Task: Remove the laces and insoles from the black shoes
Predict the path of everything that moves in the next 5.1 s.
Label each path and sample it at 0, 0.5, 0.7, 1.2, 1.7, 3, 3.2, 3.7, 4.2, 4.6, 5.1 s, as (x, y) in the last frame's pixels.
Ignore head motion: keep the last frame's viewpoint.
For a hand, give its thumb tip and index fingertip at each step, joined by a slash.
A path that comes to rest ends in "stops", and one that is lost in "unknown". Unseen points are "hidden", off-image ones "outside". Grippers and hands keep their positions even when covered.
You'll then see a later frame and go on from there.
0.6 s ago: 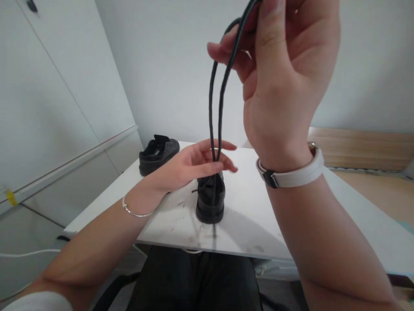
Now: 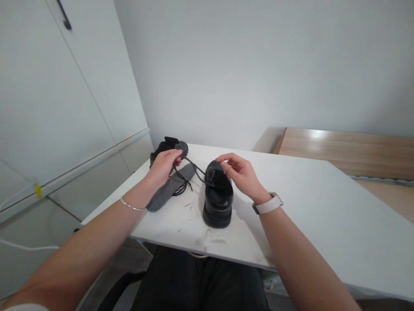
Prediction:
black shoelace: (189, 166) (203, 193) stops
black leather shoe: (218, 195) (218, 195) (218, 195) (218, 195) (218, 195) (218, 195) (218, 195) (218, 195) (218, 195) (218, 195) (226, 187)
left hand: (184, 150)/(178, 160) (196, 171)/(195, 172) (220, 188)/(220, 196) (212, 195)/(211, 202) (215, 194)/(215, 201) unknown
right hand: (222, 162)/(219, 162) (217, 192)/(220, 177) (219, 190)/(221, 177) (224, 177)/(220, 173) (226, 170)/(226, 172) (228, 165)/(230, 169) (228, 165)/(229, 169) (228, 165)/(228, 169) (228, 165)/(228, 169) (228, 165)/(230, 169) (232, 162)/(233, 166)

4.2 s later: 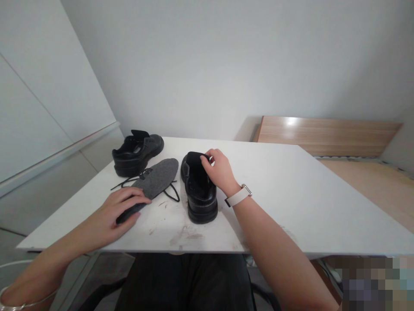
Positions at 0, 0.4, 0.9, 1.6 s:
black leather shoe: (199, 187) (199, 187) (197, 181) (165, 130)
left hand: (138, 213)/(149, 203) (185, 227)/(192, 201) (205, 202)/(197, 199) (166, 137)/(154, 135)
right hand: (202, 157)/(203, 161) (202, 157)/(204, 161) (204, 153)/(206, 157) (201, 161)/(192, 160)

